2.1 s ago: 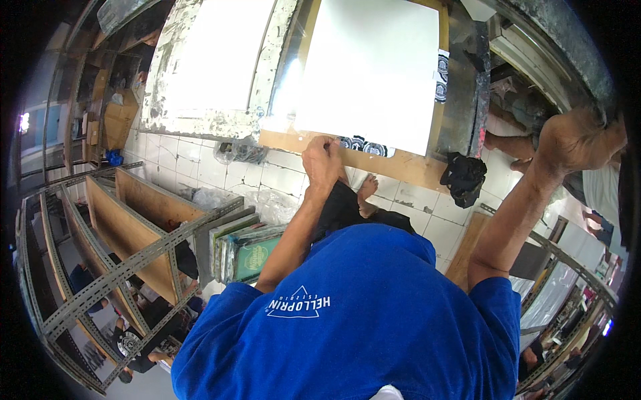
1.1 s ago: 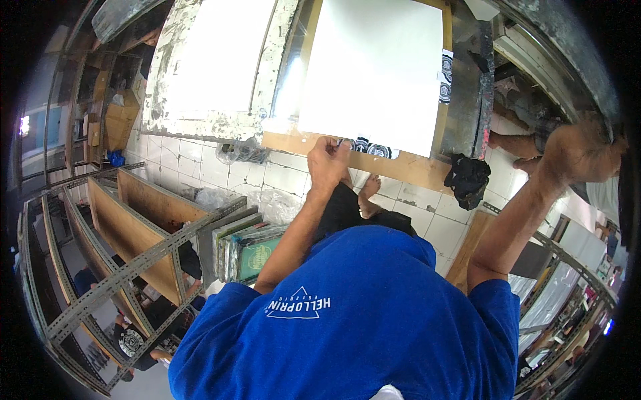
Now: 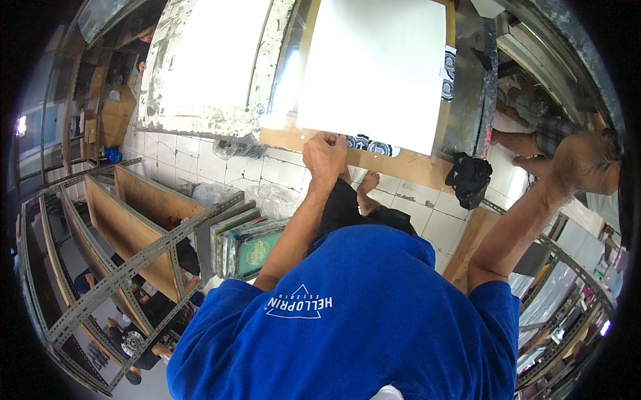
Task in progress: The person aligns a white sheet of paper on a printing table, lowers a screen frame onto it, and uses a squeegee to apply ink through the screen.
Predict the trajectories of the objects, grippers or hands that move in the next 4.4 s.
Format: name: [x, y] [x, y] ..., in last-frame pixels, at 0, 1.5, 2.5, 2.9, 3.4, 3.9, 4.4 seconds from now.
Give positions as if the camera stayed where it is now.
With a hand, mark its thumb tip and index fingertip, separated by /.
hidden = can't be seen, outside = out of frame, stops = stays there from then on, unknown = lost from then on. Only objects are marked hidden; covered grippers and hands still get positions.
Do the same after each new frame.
paint-stained screen printing frame: [581, 50] [577, 43] [542, 21] [518, 9] outside outside outside
left hand: [342, 138]/[334, 143] [350, 141]/[334, 146] [364, 148]/[336, 134] [375, 151]/[339, 132] [364, 158]/[332, 139] [364, 158]/[339, 141] [324, 132]/[301, 120]

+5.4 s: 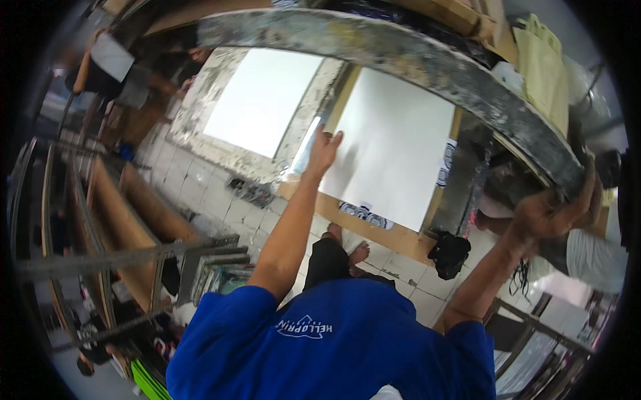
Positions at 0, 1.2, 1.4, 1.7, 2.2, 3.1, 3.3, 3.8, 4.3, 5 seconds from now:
paint-stained screen printing frame: [421, 58] [435, 76] [438, 82] [418, 80] [402, 82] [386, 81] [393, 76] [426, 80] [447, 75] [403, 67]
white sheet of paper: [391, 146] [389, 150] [387, 155] [387, 155] [387, 155] [387, 155] [387, 155] [387, 155] [389, 160] [384, 157]
left hand: [339, 133]/[322, 125] [336, 122]/[323, 116] [321, 137]/[310, 123] [286, 161]/[273, 142] [286, 162]/[277, 141] [254, 84]/[227, 52] [258, 66]/[243, 48] [242, 54]/[233, 45] [331, 127]/[316, 118] [316, 119]/[307, 109]
right hand: [565, 183]/[591, 162] [557, 190]/[588, 172] [554, 197]/[586, 177] [547, 201]/[577, 181] [529, 212]/[565, 193] [536, 212]/[568, 186] [541, 210]/[574, 183] [546, 205]/[579, 178] [555, 193]/[586, 168] [556, 191]/[584, 171]

